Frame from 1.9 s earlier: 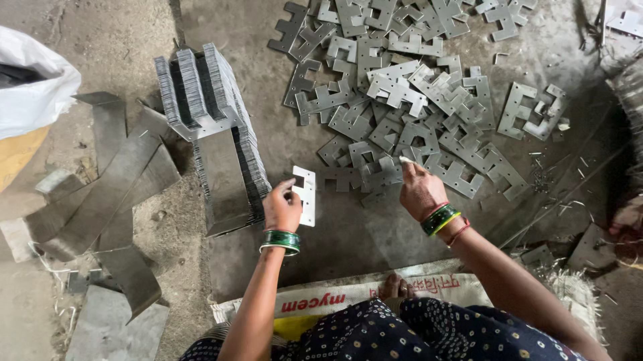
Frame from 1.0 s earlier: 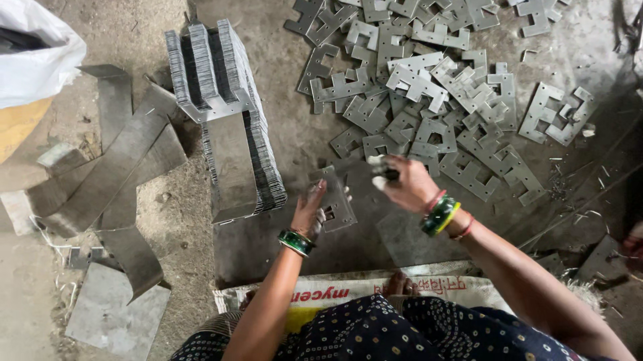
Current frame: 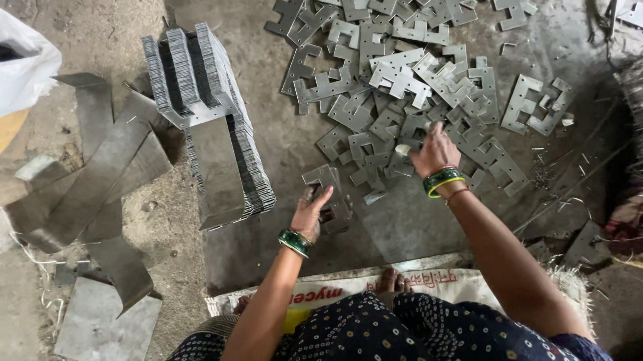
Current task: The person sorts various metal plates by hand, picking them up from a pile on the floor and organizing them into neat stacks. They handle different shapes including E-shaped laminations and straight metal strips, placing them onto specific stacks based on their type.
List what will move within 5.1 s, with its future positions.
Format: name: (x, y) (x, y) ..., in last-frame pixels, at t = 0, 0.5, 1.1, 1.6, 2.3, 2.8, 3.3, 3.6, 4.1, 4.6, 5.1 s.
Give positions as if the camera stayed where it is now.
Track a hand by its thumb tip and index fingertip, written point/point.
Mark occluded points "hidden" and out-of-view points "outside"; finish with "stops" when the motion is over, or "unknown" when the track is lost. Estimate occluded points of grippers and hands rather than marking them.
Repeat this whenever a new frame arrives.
first bunch of E-shaped plates: (330, 198) (341, 194) (331, 193) (319, 203) (317, 207) (317, 210) (327, 215) (328, 209) (331, 214) (333, 209) (321, 212)
left hand: (327, 193)/(325, 185) (314, 181)/(322, 173) (319, 189)/(323, 182) (289, 185)/(308, 182) (297, 192)/(314, 185) (291, 192)/(318, 193) (314, 191)/(320, 189) (324, 196)/(328, 191) (313, 196)/(325, 197) (319, 195)/(328, 193) (297, 191)/(315, 188)
right hand: (409, 151)/(435, 135) (370, 164)/(384, 139) (391, 169)/(371, 153) (392, 163)/(375, 161) (360, 181)/(360, 161) (350, 128)/(350, 109) (387, 189)/(373, 167) (384, 198)/(384, 174) (384, 158)/(406, 140) (373, 170)/(381, 152) (378, 154)/(380, 139)

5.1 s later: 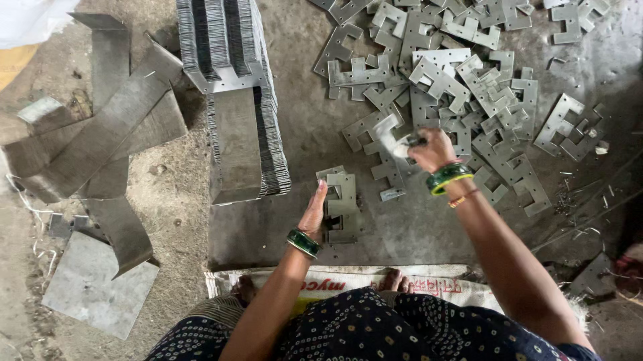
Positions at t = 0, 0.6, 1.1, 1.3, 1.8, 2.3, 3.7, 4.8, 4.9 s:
first bunch of E-shaped plates: (341, 206) (343, 208) (334, 202) (331, 204) (329, 206) (350, 211) (345, 221) (338, 213) (337, 213)
grey E-shaped plate: (360, 130) (360, 130) (360, 130) (360, 130) (380, 170) hidden hidden hidden hidden
left hand: (321, 180)/(337, 179) (327, 183)/(331, 179) (304, 177)/(314, 175) (292, 177)/(310, 171) (297, 180)/(328, 182) (338, 192)/(341, 186) (333, 184)/(340, 183) (303, 185)/(312, 172) (303, 187)/(326, 182)
right hand: (408, 155)/(411, 139) (376, 175)/(402, 152) (375, 181)/(377, 169) (370, 183)/(363, 158) (406, 170)/(394, 154) (458, 148)/(471, 128) (411, 184)/(406, 160) (400, 165)/(403, 145) (400, 169)/(399, 155)

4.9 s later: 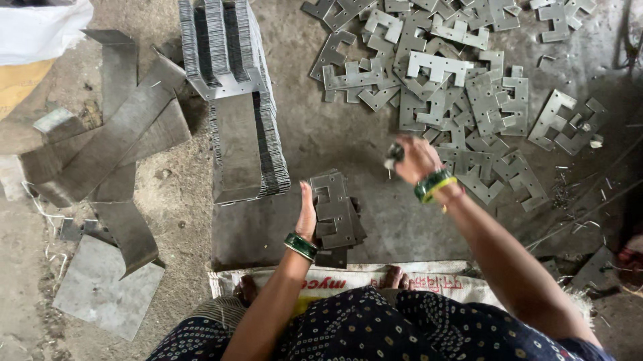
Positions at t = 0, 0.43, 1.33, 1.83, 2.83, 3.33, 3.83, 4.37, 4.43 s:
first bunch of E-shaped plates: (335, 210) (341, 209) (396, 219) (386, 207) (412, 218) (364, 165) (229, 97) (239, 89) (234, 90)
left hand: (301, 185)/(324, 181) (325, 191)/(341, 192) (382, 224)/(387, 212) (368, 178)/(368, 170) (401, 209)/(409, 195) (360, 191)/(347, 151) (227, 123)/(217, 86) (280, 112)/(270, 63) (304, 119)/(301, 78)
right hand: (394, 165)/(393, 152) (412, 190)/(396, 180) (395, 227)/(410, 198) (403, 225)/(412, 193) (413, 231)/(436, 202) (404, 229)/(431, 205) (407, 229)/(424, 206) (469, 190)/(482, 177) (487, 176)/(505, 163)

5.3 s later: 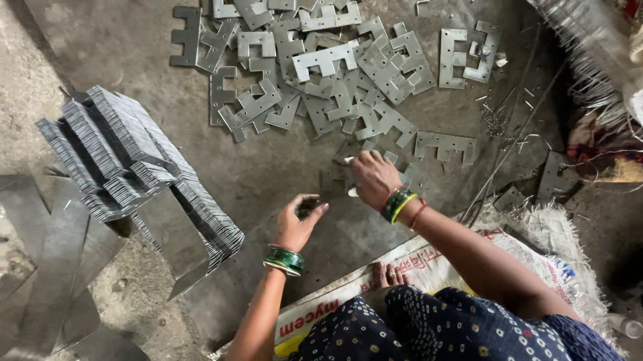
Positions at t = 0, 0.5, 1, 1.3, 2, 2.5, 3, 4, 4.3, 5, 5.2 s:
second bunch of E-shaped plates: (309, 209) (326, 229) (322, 229) (318, 226) (315, 219) (318, 222) (326, 217) (318, 222) stops
grey E-shaped plate: (444, 145) (444, 145) (444, 145) (444, 145) (444, 145) (447, 151) (400, 187) hidden hidden hidden hidden
shiny E-shaped plate: hidden hidden (367, 217) (367, 217) (349, 206) hidden hidden hidden hidden hidden hidden
left hand: (324, 207)/(317, 201) (309, 207)/(329, 204) (300, 204)/(321, 196) (298, 208)/(319, 204) (294, 204)/(313, 201) (294, 203)/(329, 204) (313, 206)/(334, 202) (307, 214)/(327, 212) (303, 213)/(321, 208) (292, 209)/(325, 207) (283, 208)/(317, 203)
right hand: (362, 185)/(356, 165) (384, 186)/(386, 160) (382, 186)/(382, 173) (377, 166)/(375, 146) (370, 209)/(363, 184) (434, 166)/(418, 142) (389, 182)/(396, 153) (380, 163)/(398, 142) (381, 162)/(390, 157) (382, 183)/(393, 165) (369, 210)/(360, 197)

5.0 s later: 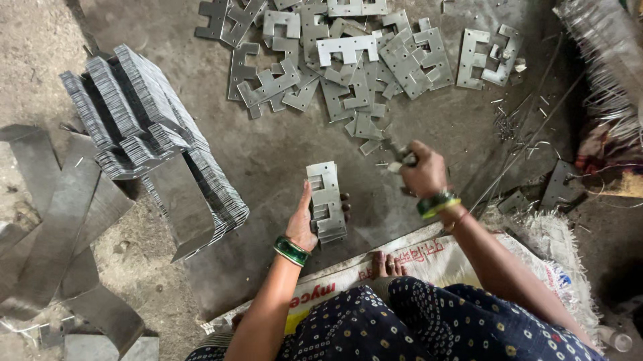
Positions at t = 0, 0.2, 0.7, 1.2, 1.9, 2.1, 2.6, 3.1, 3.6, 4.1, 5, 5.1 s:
second bunch of E-shaped plates: (327, 202) (326, 205) (319, 199) (323, 197) (323, 203) (321, 206) (315, 209) (352, 200) (328, 202) (338, 186) (179, 184) (161, 184)
left hand: (304, 183)/(335, 185) (294, 183)/(327, 183) (286, 180)/(326, 182) (304, 185)/(329, 185) (284, 189)/(297, 183) (284, 193)/(289, 191) (277, 193)/(316, 187) (336, 203)/(340, 188) (313, 183)/(302, 190) (300, 176)/(305, 164) (188, 197)/(172, 174) (162, 198)/(144, 176)
right hand: (394, 169)/(406, 152) (379, 191)/(372, 176) (393, 157)/(389, 149) (386, 158)/(406, 140) (348, 172)/(365, 149) (370, 155)/(389, 132) (363, 179)/(358, 163) (367, 205)/(370, 165) (355, 205)/(345, 185) (355, 201)/(362, 164) (365, 194)/(376, 169) (364, 194)/(375, 169)

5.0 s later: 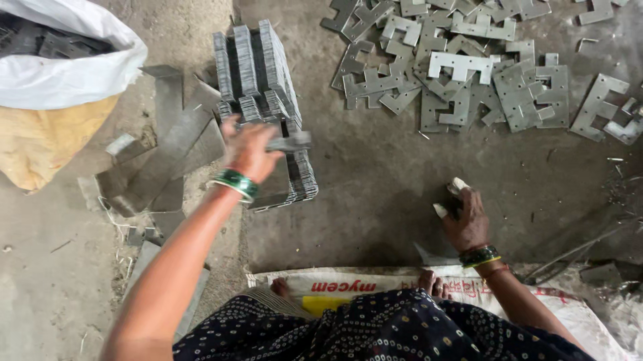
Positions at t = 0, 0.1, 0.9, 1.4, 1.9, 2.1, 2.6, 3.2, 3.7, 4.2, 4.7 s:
second bunch of E-shaped plates: (281, 143) (267, 140) (245, 125) (252, 123) hidden hidden hidden hidden hidden hidden hidden
long bent wire rod: (588, 246) (588, 246) hidden hidden hidden hidden outside (631, 185) outside outside outside
left hand: (284, 157)/(279, 133) (263, 151)/(257, 128) (246, 143)/(199, 98) (254, 136)/(205, 94) (249, 139)/(208, 89) (271, 140)/(232, 78) (326, 213)/(342, 161) (321, 204)/(331, 170) (322, 201)/(330, 170) stops
right hand: (438, 207)/(458, 186) (437, 207)/(456, 186) (322, 144)/(322, 95) (265, 135)/(282, 85) (330, 153)/(327, 107) (466, 171)/(490, 143) (576, 241)/(620, 251) (556, 252)/(575, 243) outside outside (629, 59)/outside

